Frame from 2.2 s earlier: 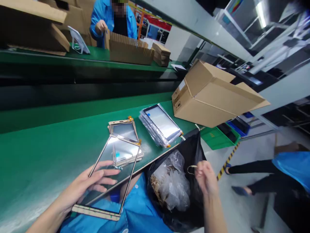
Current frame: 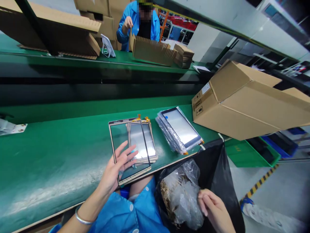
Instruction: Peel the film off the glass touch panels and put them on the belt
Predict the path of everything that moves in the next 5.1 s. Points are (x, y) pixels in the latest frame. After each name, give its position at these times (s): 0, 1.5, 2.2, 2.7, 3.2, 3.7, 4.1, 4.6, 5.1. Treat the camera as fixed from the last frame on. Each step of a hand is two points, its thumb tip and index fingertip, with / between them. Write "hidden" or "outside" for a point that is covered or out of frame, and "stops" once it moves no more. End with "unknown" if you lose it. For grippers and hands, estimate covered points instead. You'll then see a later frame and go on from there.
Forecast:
glass touch panel: (130, 150) (145, 174) (130, 160) (126, 159) outside outside outside hidden hidden
glass touch panel: (143, 139) (143, 139) (143, 139) (143, 139) (143, 139) (143, 139) (143, 139) (143, 143) (119, 194)
left hand: (127, 153)/(128, 143) (130, 167)/(134, 153) (128, 166)/(131, 154) (126, 168)/(127, 155) outside (54, 160)/(60, 148) (134, 133)/(130, 124) (140, 141)/(140, 135) (114, 183)/(123, 172)
right hand: (196, 190)/(191, 196) (274, 163)/(235, 148) (156, 178)/(155, 179) (153, 187)/(152, 190) unknown

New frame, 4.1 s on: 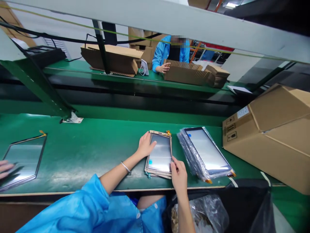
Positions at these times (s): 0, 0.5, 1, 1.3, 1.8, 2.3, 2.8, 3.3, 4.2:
glass touch panel: (160, 153) (163, 153) (137, 192) (132, 202) (137, 203) (131, 189) (139, 201) (143, 171) (146, 163)
left hand: (155, 142)/(153, 133) (161, 150)/(161, 145) (135, 179)/(142, 174) (136, 192)/(142, 190) (138, 195)/(146, 193) (135, 171)/(140, 173) (144, 191)/(149, 195) (144, 163)/(148, 158) (138, 159)/(143, 150)
right hand: (173, 163)/(171, 158) (178, 164)/(176, 158) (168, 167)/(164, 172) (163, 174)/(159, 172) (162, 176)/(159, 181) (203, 201)/(205, 212) (166, 176)/(165, 179) outside (165, 194)/(163, 199)

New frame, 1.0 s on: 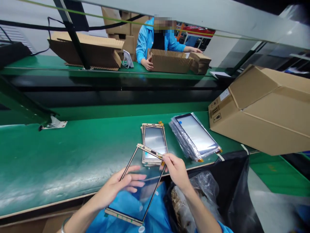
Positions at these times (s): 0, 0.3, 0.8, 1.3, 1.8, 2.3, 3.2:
glass touch panel: (137, 185) (133, 196) (138, 195) (130, 184) (139, 194) (141, 165) (142, 157)
left hand: (133, 174)/(139, 168) (135, 185)/(142, 182) (138, 188)/(146, 185) (132, 166)/(138, 167) (143, 183)/(148, 185) (140, 157)/(143, 152) (133, 154)/(138, 144)
right hand: (164, 156)/(160, 162) (159, 164)/(155, 163) (159, 166)/(157, 171) (197, 180)/(200, 189) (163, 165)/(162, 168) (225, 214)/(228, 223) (164, 181)/(163, 186)

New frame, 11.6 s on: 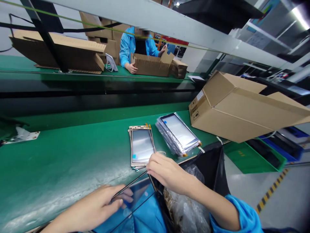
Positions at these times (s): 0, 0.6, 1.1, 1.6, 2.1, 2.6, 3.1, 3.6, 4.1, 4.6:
glass touch panel: (130, 205) (123, 172) (119, 156) (115, 159) (126, 182) (111, 163) (104, 160) (104, 162) (94, 164) (94, 158)
left hand: (123, 201)/(135, 198) (121, 168)/(127, 164) (113, 156)/(117, 146) (108, 162)/(113, 150) (112, 176)/(128, 165) (104, 169)/(104, 153) (102, 170)/(100, 154) (100, 175)/(96, 159) (93, 187)/(88, 169) (94, 175)/(84, 160)
right hand: (149, 171)/(150, 176) (187, 192)/(184, 196) (181, 180)/(179, 179) (147, 177)/(144, 181) (151, 140)/(144, 147) (146, 185)/(144, 184) (148, 191)/(147, 198) (147, 178)/(146, 178) (147, 177)/(144, 180) (151, 185)/(149, 189)

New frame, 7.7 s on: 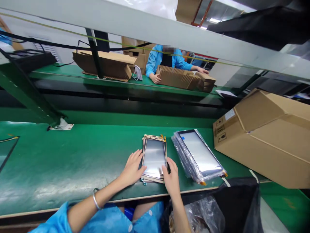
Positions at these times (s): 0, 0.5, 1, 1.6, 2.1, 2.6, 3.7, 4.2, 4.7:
glass touch panel: (155, 157) (152, 154) (156, 151) (131, 194) (132, 204) (134, 215) (126, 220) (128, 186) (129, 165)
left hand: (144, 166)/(145, 153) (141, 178)/(141, 175) (156, 151)/(152, 141) (127, 189)/(133, 179) (126, 203)/(134, 193) (124, 214)/(136, 204) (122, 215)/(135, 206) (127, 174)/(132, 169) (122, 164)/(126, 153)
right hand: (163, 166)/(165, 159) (163, 151)/(160, 152) (161, 157)/(161, 151) (161, 154)/(154, 167) (160, 172)/(157, 176) (154, 178)/(153, 184) (155, 184)/(153, 189) unknown

